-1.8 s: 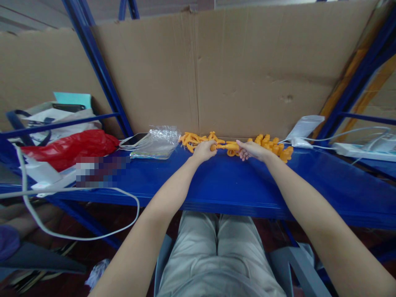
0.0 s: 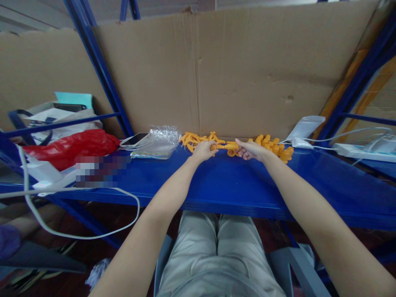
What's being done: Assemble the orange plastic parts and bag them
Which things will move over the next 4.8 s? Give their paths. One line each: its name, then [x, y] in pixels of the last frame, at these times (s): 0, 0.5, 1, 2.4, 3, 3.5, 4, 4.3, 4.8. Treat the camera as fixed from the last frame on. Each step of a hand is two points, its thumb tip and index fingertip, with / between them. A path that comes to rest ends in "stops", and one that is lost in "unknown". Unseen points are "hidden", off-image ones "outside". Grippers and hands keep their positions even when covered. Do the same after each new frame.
orange curved plastic stem: [219, 147] [219, 147] [219, 145] [218, 144] [229, 136] [232, 139] stops
orange flared plastic base: [233, 146] [232, 146] [233, 145] [231, 145] [242, 139] [237, 145] stops
left hand: [216, 150]/[216, 145] [216, 150]/[216, 146] [218, 148]/[217, 144] [215, 147]/[217, 141] [215, 147]/[217, 135] [215, 148]/[218, 140] [215, 148]/[218, 143] [215, 149]/[218, 144] [213, 156]/[214, 154]
right hand: [233, 138]/[235, 150] [233, 143]/[233, 148] [234, 138]/[236, 148] [232, 139]/[235, 149] [237, 137]/[243, 136] [231, 148]/[236, 143] [231, 148]/[237, 144] [231, 151]/[238, 145] [234, 155]/[239, 147]

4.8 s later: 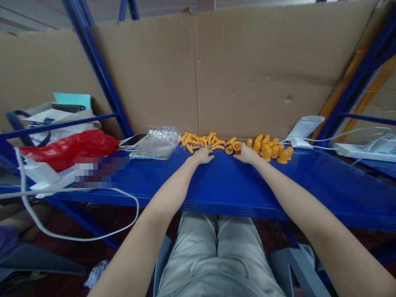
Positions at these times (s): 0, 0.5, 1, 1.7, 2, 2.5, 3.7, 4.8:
orange curved plastic stem: hidden hidden hidden hidden hidden [216, 135] [218, 145] [215, 148]
left hand: [213, 156]/[214, 154] [213, 155]/[214, 150] [212, 149]/[219, 145] [215, 144]/[215, 145] [215, 143]/[217, 143] [216, 141]/[217, 142] [215, 149]/[216, 141] [211, 142]/[213, 142]
right hand: [234, 155]/[239, 147] [234, 156]/[237, 147] [235, 152]/[238, 146] [235, 151]/[238, 146] [235, 152]/[237, 146] [232, 146]/[231, 139] [227, 143]/[225, 147] [258, 144]/[258, 144]

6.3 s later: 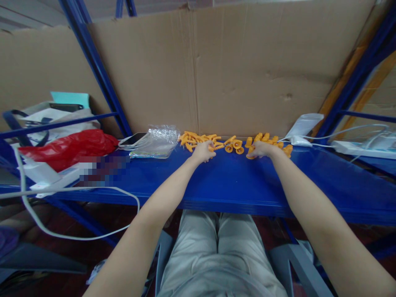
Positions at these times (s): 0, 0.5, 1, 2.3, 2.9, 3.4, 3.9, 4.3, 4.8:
orange flared plastic base: [251, 153] [247, 147] [241, 146] [232, 147] [233, 146] [233, 145] [231, 143] [231, 143] [230, 146]
right hand: [245, 155]/[250, 148] [248, 152]/[245, 149] [241, 150]/[238, 148] [232, 150]/[225, 147] [234, 149]/[227, 148] [232, 149]/[226, 143] [231, 148]/[232, 143] [230, 147]/[232, 145] [227, 142]/[237, 152]

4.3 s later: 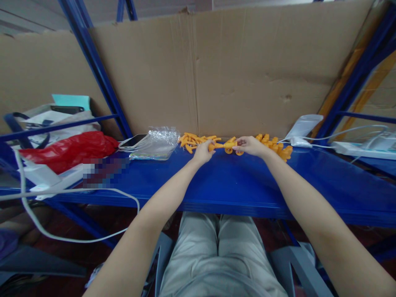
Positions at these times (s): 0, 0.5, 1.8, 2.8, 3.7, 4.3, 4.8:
right hand: [230, 148]/[232, 146] [227, 143]/[237, 154] [225, 144]/[229, 150] [225, 146]/[233, 152] [228, 138]/[233, 151] [228, 143]/[231, 145] [229, 145]/[231, 148]

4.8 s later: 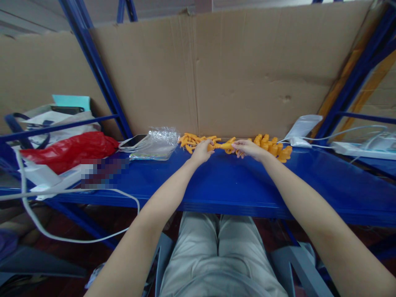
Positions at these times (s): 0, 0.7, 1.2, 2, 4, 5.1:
orange flared plastic base: [228, 146] [228, 146] [226, 150] [217, 154] [221, 151] [222, 149]
left hand: [211, 152]/[213, 146] [211, 152]/[213, 146] [209, 150]/[213, 147] [214, 147]/[218, 149] [223, 145]/[225, 144] unknown
right hand: [229, 145]/[231, 148] [229, 146]/[232, 148] [240, 142]/[239, 143] [233, 149]/[232, 143] [234, 155]/[230, 150] [235, 155]/[230, 150]

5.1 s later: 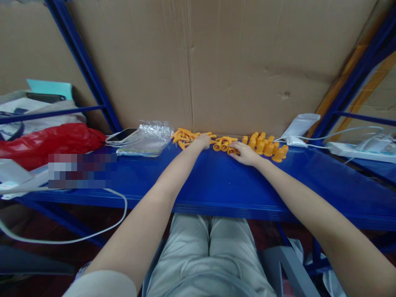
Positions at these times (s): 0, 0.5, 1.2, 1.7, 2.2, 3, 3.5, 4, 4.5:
right hand: [230, 153]/[225, 148] [229, 153]/[226, 148] [230, 153]/[226, 146] [225, 152]/[219, 141] [229, 150]/[219, 143] [229, 147]/[220, 140] [233, 144]/[226, 141] [253, 144]/[249, 144] [253, 143]/[248, 141]

